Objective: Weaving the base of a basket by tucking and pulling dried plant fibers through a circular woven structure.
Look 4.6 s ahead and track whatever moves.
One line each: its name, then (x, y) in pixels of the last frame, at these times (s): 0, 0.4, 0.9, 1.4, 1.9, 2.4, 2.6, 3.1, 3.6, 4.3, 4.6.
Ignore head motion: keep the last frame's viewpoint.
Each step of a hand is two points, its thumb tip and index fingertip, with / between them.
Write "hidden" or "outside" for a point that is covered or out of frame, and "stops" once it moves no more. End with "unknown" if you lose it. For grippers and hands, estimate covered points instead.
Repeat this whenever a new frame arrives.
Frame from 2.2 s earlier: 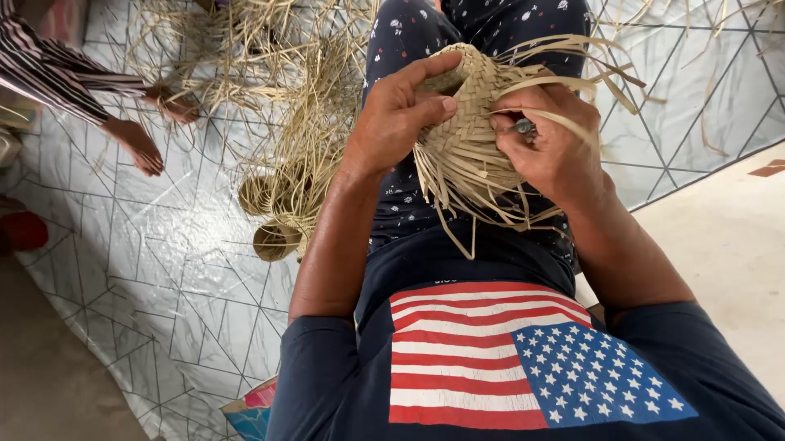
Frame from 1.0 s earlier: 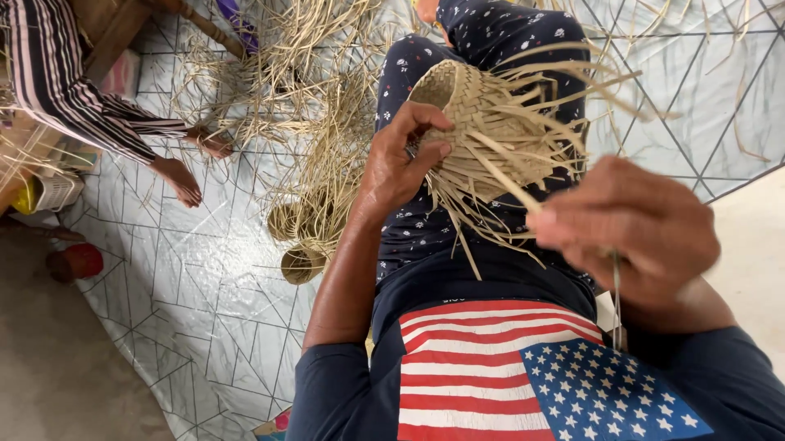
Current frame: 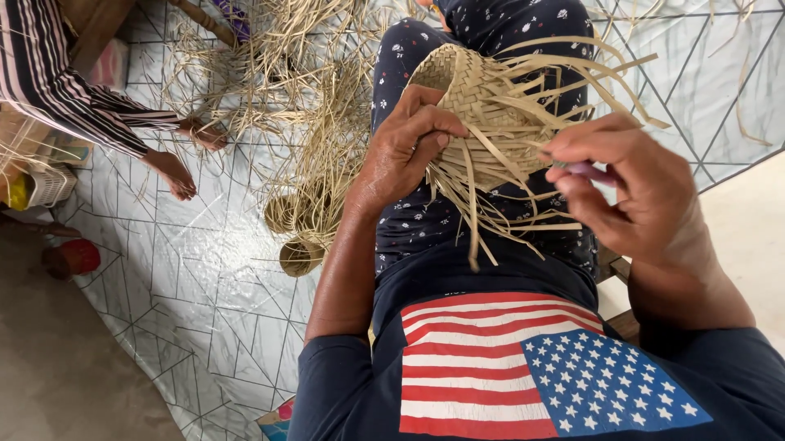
purple-handled metal weaving tool: (586, 172) (585, 153) (583, 131) (581, 112) (569, 120) (535, 126) (532, 124) (524, 122) (518, 120) stops
left hand: (444, 137)/(460, 134) (434, 146)/(467, 99) (436, 146)/(463, 99) (442, 146)/(470, 101) (442, 145)/(471, 98) (440, 137)/(470, 96) (438, 136)/(473, 89) (474, 199)/(482, 199) (444, 159)/(432, 141) (424, 138)/(417, 152) (427, 139)/(417, 156)
right hand: (561, 176)/(565, 151) (551, 115)/(542, 135) (546, 105)/(527, 112) (554, 104)/(536, 116) (553, 108)/(532, 120) (533, 109)/(523, 113) (522, 119)/(507, 115) (530, 126)/(512, 108) (527, 125)/(508, 113) stops

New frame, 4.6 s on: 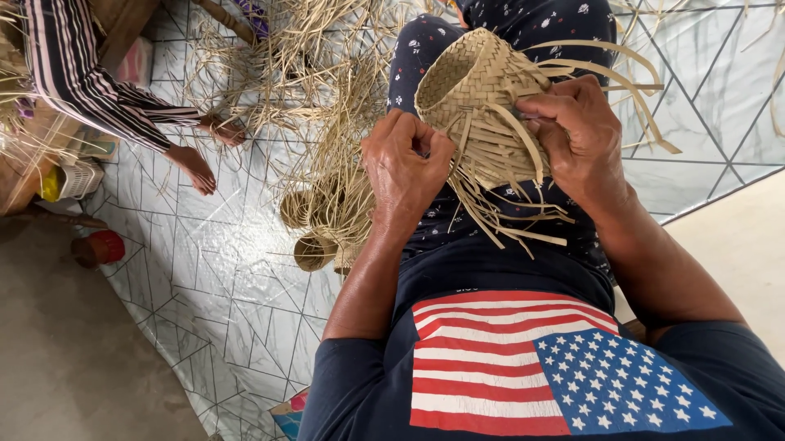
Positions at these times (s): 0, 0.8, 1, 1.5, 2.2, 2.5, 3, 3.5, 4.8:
small woven straw basket with loose strands: (482, 103) (490, 105) (492, 105) (494, 103) (491, 108) (490, 109) (488, 108) (485, 108) (499, 103)
purple-handled metal weaving tool: (529, 115) (549, 114) (570, 109) (619, 97) (681, 89) (676, 92) (675, 95) (662, 98) hidden
left hand: (438, 135)/(428, 152) (469, 122)/(456, 130) (459, 118)/(450, 125) (446, 125)/(454, 118) (461, 119)/(444, 117) (460, 119)/(444, 119) (461, 110)/(444, 114) (463, 118)/(458, 118) (481, 121)/(483, 96)
right hand: (537, 117)/(524, 108) (550, 109)/(537, 105) (552, 100)/(539, 104) (599, 106)/(612, 82) (666, 97)/(678, 79) (662, 101)/(673, 82) (664, 102)/(670, 85) (642, 116)/(650, 90) (575, 97)/(559, 66)

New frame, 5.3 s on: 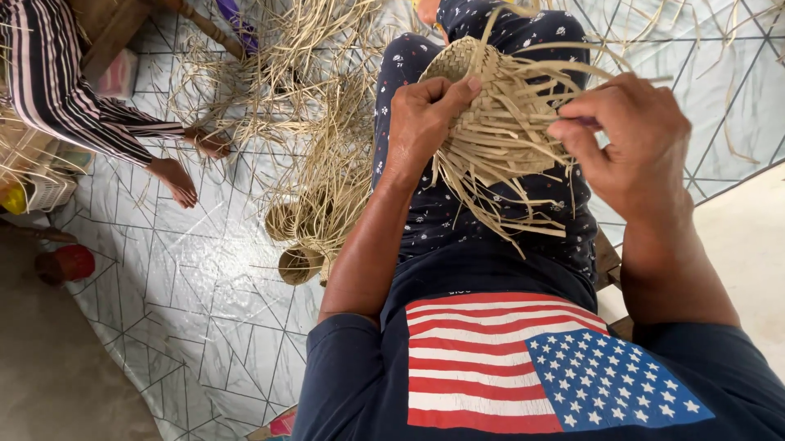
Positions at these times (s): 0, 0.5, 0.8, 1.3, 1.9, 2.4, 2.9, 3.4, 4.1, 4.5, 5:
small woven straw basket with loose strands: (491, 108) (487, 109) (489, 107) (489, 115) (495, 116) (497, 119) (486, 123) (483, 123) (487, 128) (494, 125) (497, 126)
purple-handled metal weaving tool: (586, 123) (597, 113) (604, 108) hidden hidden (574, 102) (659, 54) (656, 120) hidden hidden hidden
left hand: (475, 84)/(460, 117) (447, 73)/(465, 91) (477, 115)/(471, 105) (483, 112)/(461, 133) (483, 118)/(463, 135) (470, 119)/(474, 120) (466, 138)/(459, 102) (467, 102)/(432, 89) (483, 103)/(453, 133) (478, 134)/(478, 111) (480, 109)/(469, 131)
right hand: (550, 114)/(570, 119) (543, 106)/(556, 112) (580, 92)/(593, 104) (551, 104)/(559, 111) (551, 112)/(567, 110) (535, 113)/(542, 103) (665, 21)/(668, 20) (641, 126)/(657, 107) (537, 115)/(559, 121) (540, 105)/(564, 118) (536, 105)/(559, 117)

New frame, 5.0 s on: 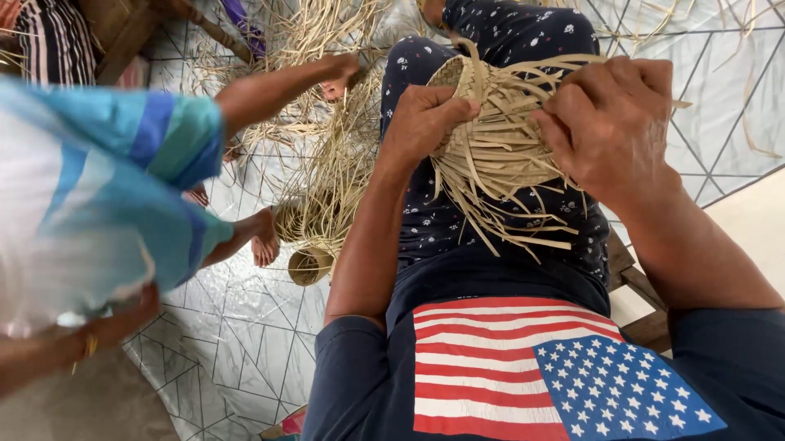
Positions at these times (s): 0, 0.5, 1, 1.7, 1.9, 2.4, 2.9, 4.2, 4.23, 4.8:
left hand: (473, 105)/(463, 128) (480, 106)/(463, 128) (491, 104)/(462, 129) (480, 94)/(464, 121) (480, 94)/(468, 120) (488, 112)/(476, 134) (489, 95)/(466, 128) (454, 148)/(442, 139) (451, 146)/(441, 139) (442, 140)/(436, 150)
right hand: (530, 99)/(553, 111) (538, 96)/(561, 117) (551, 100)/(576, 114) (548, 92)/(573, 113) (547, 92)/(570, 111) (549, 112)/(571, 123) (518, 123)/(545, 127) (515, 118)/(539, 125) (515, 119)/(538, 125) (512, 125)/(531, 130)

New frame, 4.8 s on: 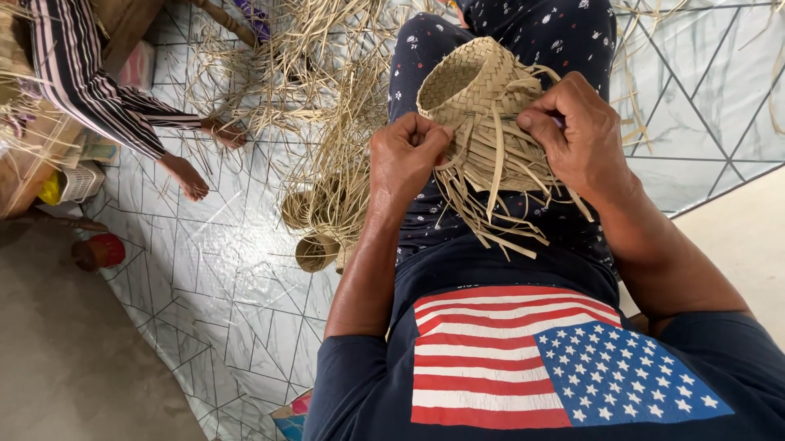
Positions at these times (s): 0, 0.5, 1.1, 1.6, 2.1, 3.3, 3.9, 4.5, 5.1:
purple-handled metal weaving tool: (557, 120) (555, 118) (554, 120) (539, 115) (555, 114) (666, 90) (662, 92) (664, 95) (660, 99)
left hand: (447, 132)/(441, 142) (456, 125)/(449, 137) (462, 111)/(454, 127) (444, 127)/(455, 114) (474, 139)/(458, 107) (461, 132)/(448, 112) (456, 120)/(442, 112) (454, 115)/(442, 80) (452, 105)/(448, 72)
right hand: (520, 116)/(540, 122) (521, 114)/(541, 120) (521, 117)/(536, 121) (524, 112)/(546, 115) (528, 102)/(551, 108) (628, 99)/(655, 91) (623, 102)/(650, 94) (627, 105)/(654, 98) (625, 109)/(650, 100)

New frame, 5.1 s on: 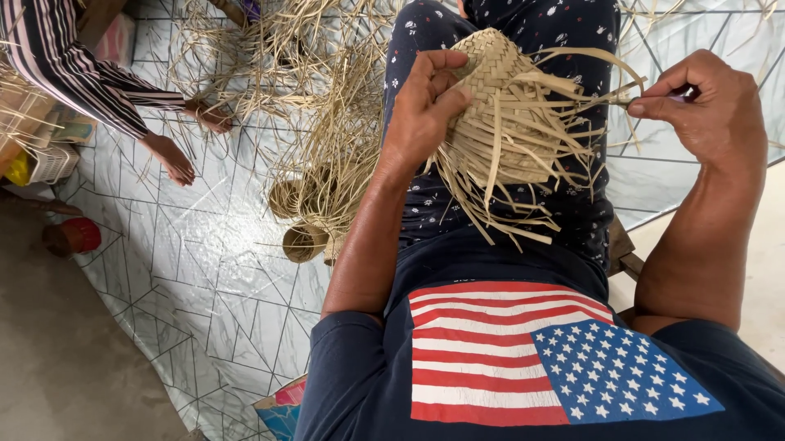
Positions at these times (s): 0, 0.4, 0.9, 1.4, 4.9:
small woven straw basket with loose strands: (499, 104) (500, 104) (501, 102) (503, 102) (495, 69)
purple-handled metal weaving tool: (669, 99) (669, 101) (668, 100) (652, 90) hidden
left hand: (464, 96)/(460, 61) (459, 93)/(450, 51) (481, 109)/(462, 46) (484, 86)/(488, 36) (456, 89)/(458, 49)
right hand: (633, 109)/(659, 100) (634, 109)/(661, 103) (633, 108)/(658, 100) (628, 108)/(637, 75) (705, 231)/(738, 183)

